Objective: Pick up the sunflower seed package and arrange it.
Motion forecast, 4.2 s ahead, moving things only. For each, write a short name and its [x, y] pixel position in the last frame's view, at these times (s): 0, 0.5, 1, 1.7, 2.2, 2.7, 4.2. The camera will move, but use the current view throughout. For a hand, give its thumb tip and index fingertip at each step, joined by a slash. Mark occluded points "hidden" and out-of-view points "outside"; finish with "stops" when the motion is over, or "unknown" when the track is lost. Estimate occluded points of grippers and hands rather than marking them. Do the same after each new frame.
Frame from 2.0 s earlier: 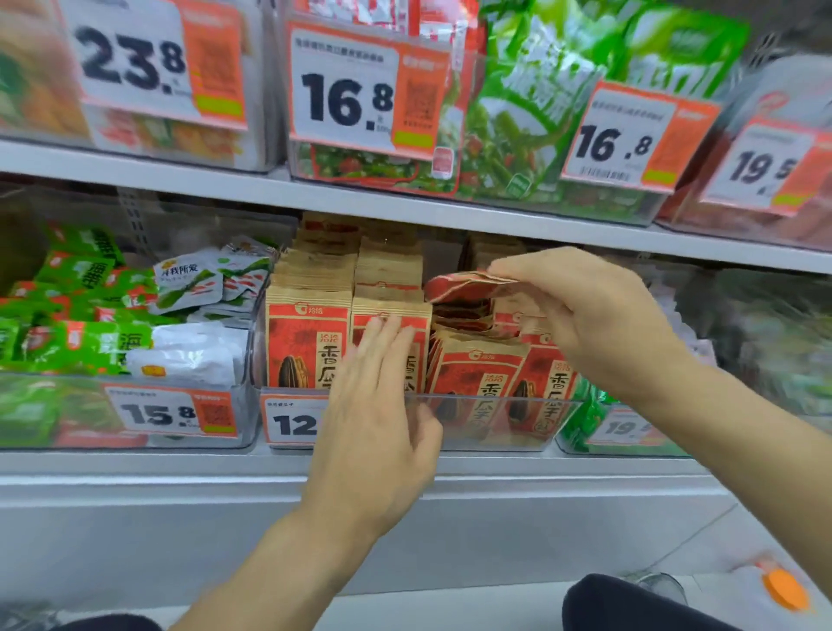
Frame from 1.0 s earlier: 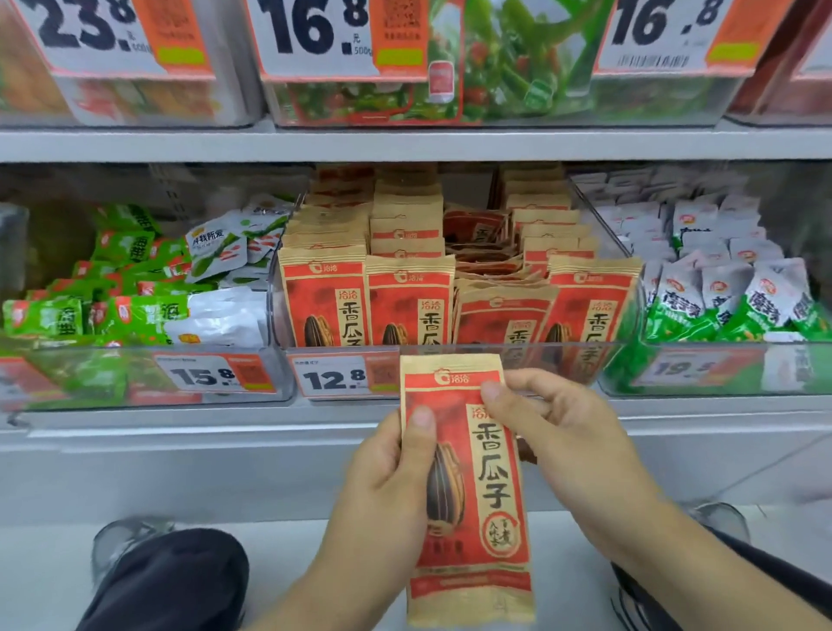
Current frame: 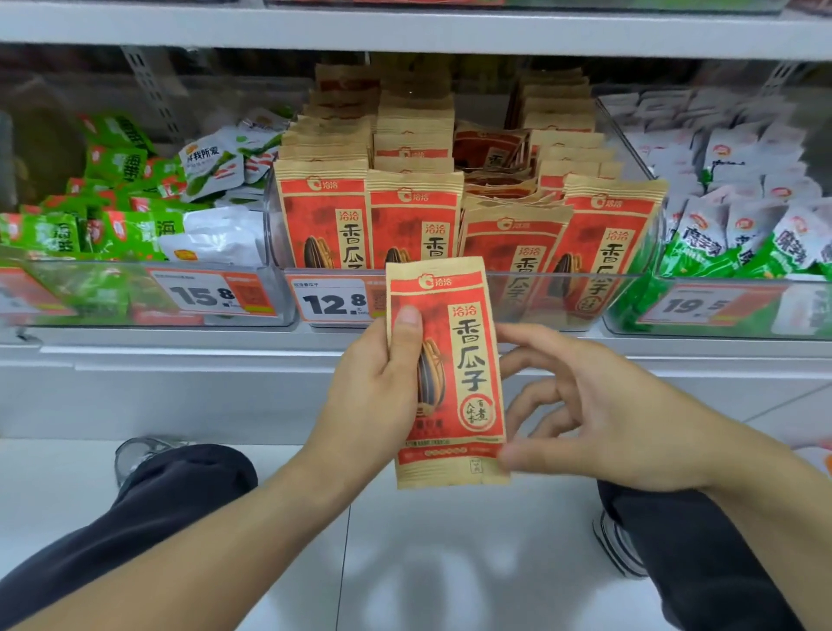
red and tan sunflower seed packet: [446, 373] [469, 394] [475, 412] [499, 358] [495, 362] [477, 370] [457, 457]
left hand: [408, 303]/[437, 330] [434, 314]/[451, 369] [453, 335]/[445, 377] [498, 380]/[469, 418] [486, 385]/[460, 429] [487, 378]/[448, 432] [450, 339]/[493, 365]
right hand: [494, 463]/[467, 332] [484, 351]/[486, 337] [479, 345]/[446, 356] [513, 355]/[509, 333] [494, 458]/[484, 328] [461, 472]/[484, 322] [481, 385]/[457, 382]

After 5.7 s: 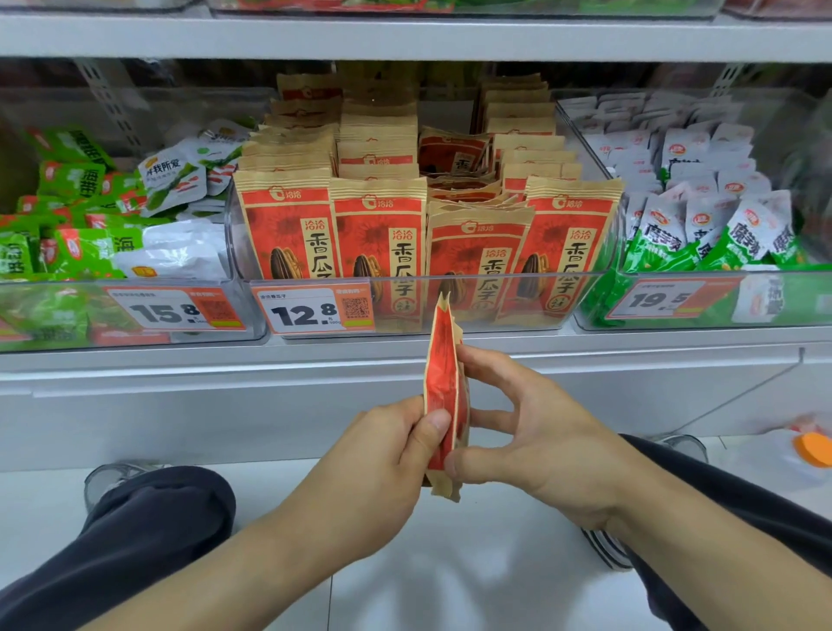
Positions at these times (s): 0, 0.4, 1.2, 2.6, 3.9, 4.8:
red and tan sunflower seed packet: [445, 394] [438, 404] [442, 455] [477, 416] [458, 380] [516, 205]
left hand: [441, 405]/[457, 446] [448, 388]/[459, 409] [423, 377]/[442, 357] [485, 460]/[437, 329] [470, 441]/[483, 415] [413, 275]/[399, 176]
right hand: [436, 474]/[436, 347] [428, 503]/[428, 361] [452, 395]/[452, 395] [519, 326]/[506, 349] [484, 370]/[516, 292] [531, 210]/[547, 165]

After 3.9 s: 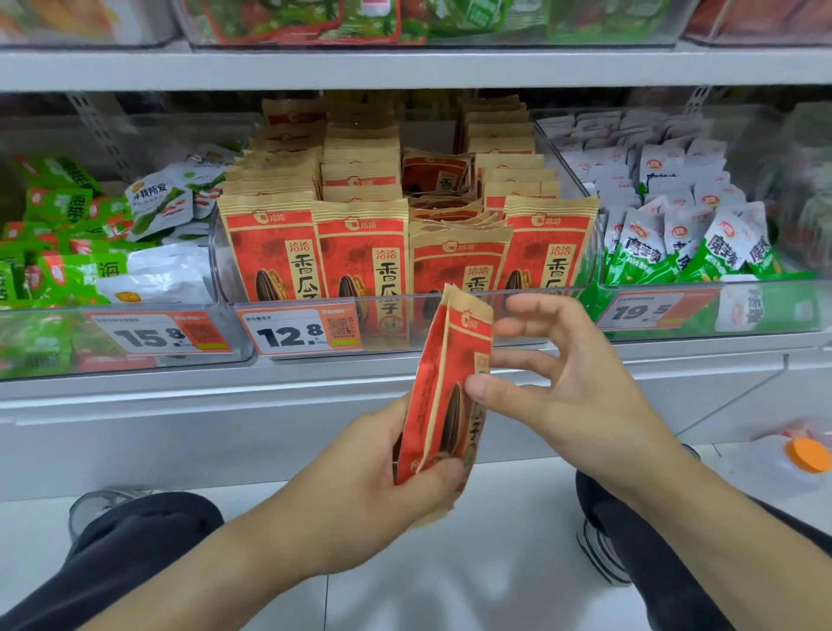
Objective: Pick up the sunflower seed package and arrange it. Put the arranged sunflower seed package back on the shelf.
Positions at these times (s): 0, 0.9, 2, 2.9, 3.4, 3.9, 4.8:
red and tan sunflower seed packet: [446, 397] [495, 223] [440, 266] [454, 267] stops
red and tan sunflower seed packet: [543, 260] [543, 260] [543, 260] [543, 260] [527, 267] [563, 230] [367, 448]
left hand: [456, 459]/[469, 433] [396, 294]/[380, 198] [397, 245]/[382, 188] [394, 252]/[381, 185] [445, 258]/[431, 181] [482, 261]/[478, 219] [330, 375]/[351, 404]
right hand: [468, 388]/[497, 309] [507, 230]/[518, 187] [431, 234]/[443, 172] [405, 227]/[402, 140] [533, 244]/[543, 201] [570, 217]/[602, 172] [378, 436]/[378, 428]

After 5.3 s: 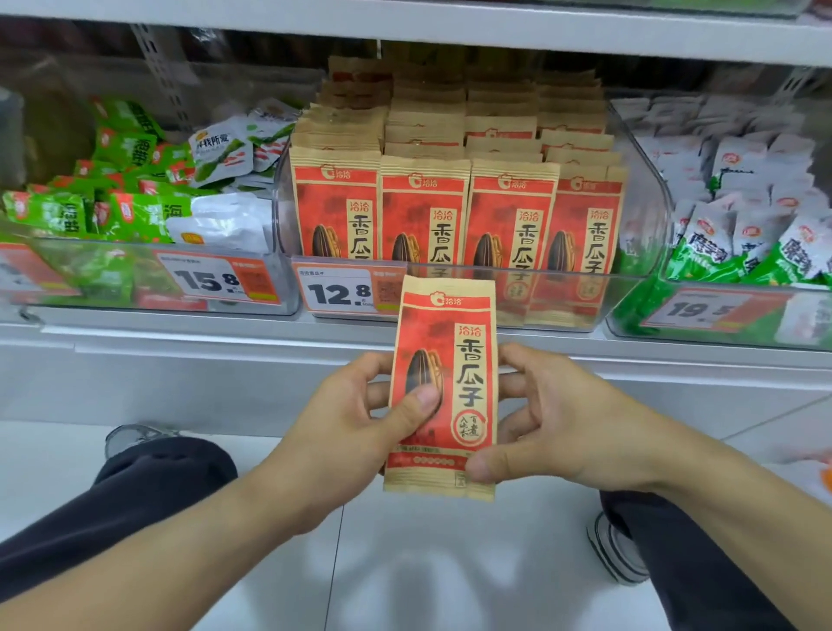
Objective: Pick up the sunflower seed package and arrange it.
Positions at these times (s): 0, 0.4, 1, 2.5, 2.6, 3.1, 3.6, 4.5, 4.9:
red and tan sunflower seed packet: [443, 386] [453, 440] [465, 483] [481, 389] [480, 390] [452, 412] [453, 451] [401, 413] [396, 414]
left hand: [431, 391]/[429, 368] [417, 352]/[434, 352] [427, 369]/[479, 381] [457, 465]/[487, 473] [468, 442]/[482, 428] [405, 384]/[430, 388] [479, 388]/[483, 337] [375, 330]/[426, 384] [414, 328]/[425, 373]
right hand: [471, 475]/[448, 371] [505, 510]/[462, 421] [445, 406]/[447, 385] [481, 487]/[471, 314] [475, 492]/[473, 311] [489, 365]/[483, 380] [471, 379]/[462, 387] [419, 515]/[398, 410] [409, 513]/[397, 399]

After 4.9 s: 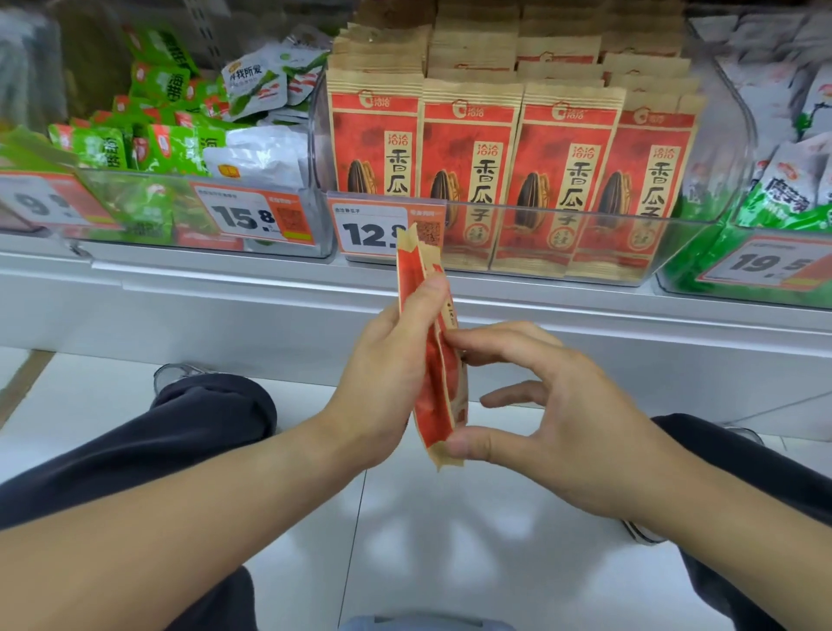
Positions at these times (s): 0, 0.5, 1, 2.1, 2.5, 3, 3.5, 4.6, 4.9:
red and tan sunflower seed packet: [433, 349] [466, 393] [474, 410] [518, 326] [512, 330] [520, 324] [503, 346] [483, 376] [479, 329]
left hand: [455, 263]/[460, 317] [440, 316]/[456, 304] [490, 328]/[480, 301] [533, 405]/[489, 271] [509, 408]/[497, 278] [536, 405]/[490, 271] [491, 417]/[497, 291] [487, 315]/[471, 331] [533, 350]/[467, 267]
right hand: [442, 447]/[433, 338] [515, 325]/[523, 294] [510, 345]/[498, 330] [529, 344]/[546, 242] [529, 353]/[537, 239] [543, 339]/[547, 246] [515, 365]/[522, 280] [496, 352]/[489, 334] [507, 335]/[494, 306]

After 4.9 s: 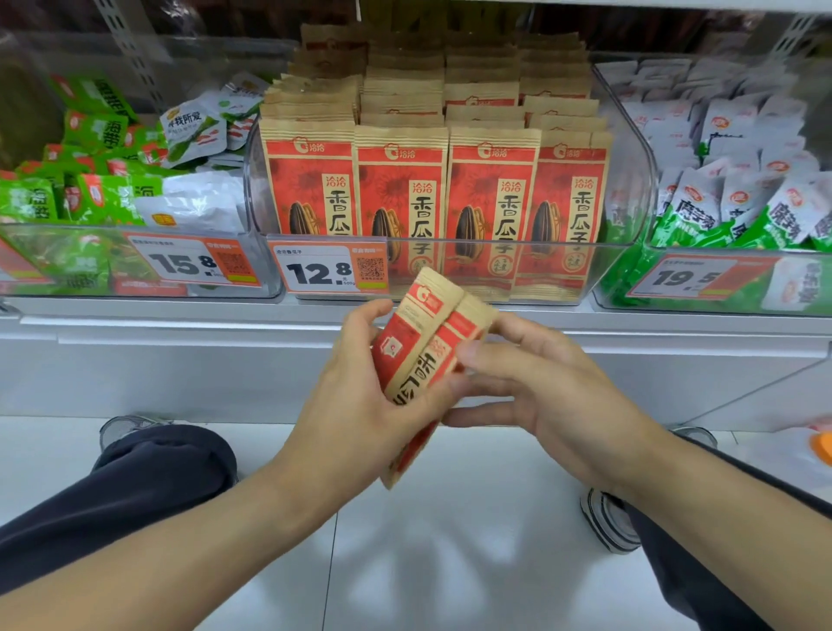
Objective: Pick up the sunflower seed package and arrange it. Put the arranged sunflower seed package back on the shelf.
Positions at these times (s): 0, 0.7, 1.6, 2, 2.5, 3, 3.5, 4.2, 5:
red and tan sunflower seed packet: [422, 360] [536, 305] [597, 201] [581, 220] [583, 228] stops
red and tan sunflower seed packet: [563, 216] [563, 216] hidden hidden [570, 160] [701, 65] [447, 399] [425, 405] [384, 522]
left hand: [471, 379]/[408, 301] [514, 278]/[480, 306] [556, 199]/[532, 193] [557, 172]/[554, 148] [552, 186]/[560, 177] [533, 168]/[536, 97] [441, 313]/[458, 292] [396, 310]/[434, 312] [331, 393]/[353, 400]
right hand: [445, 366]/[436, 337] [558, 323]/[539, 268] [628, 176]/[618, 125] [630, 140]/[591, 163] [581, 175]/[583, 135] [750, 57]/outside [468, 286]/[452, 300] [491, 300]/[475, 319] [416, 469]/[419, 430]

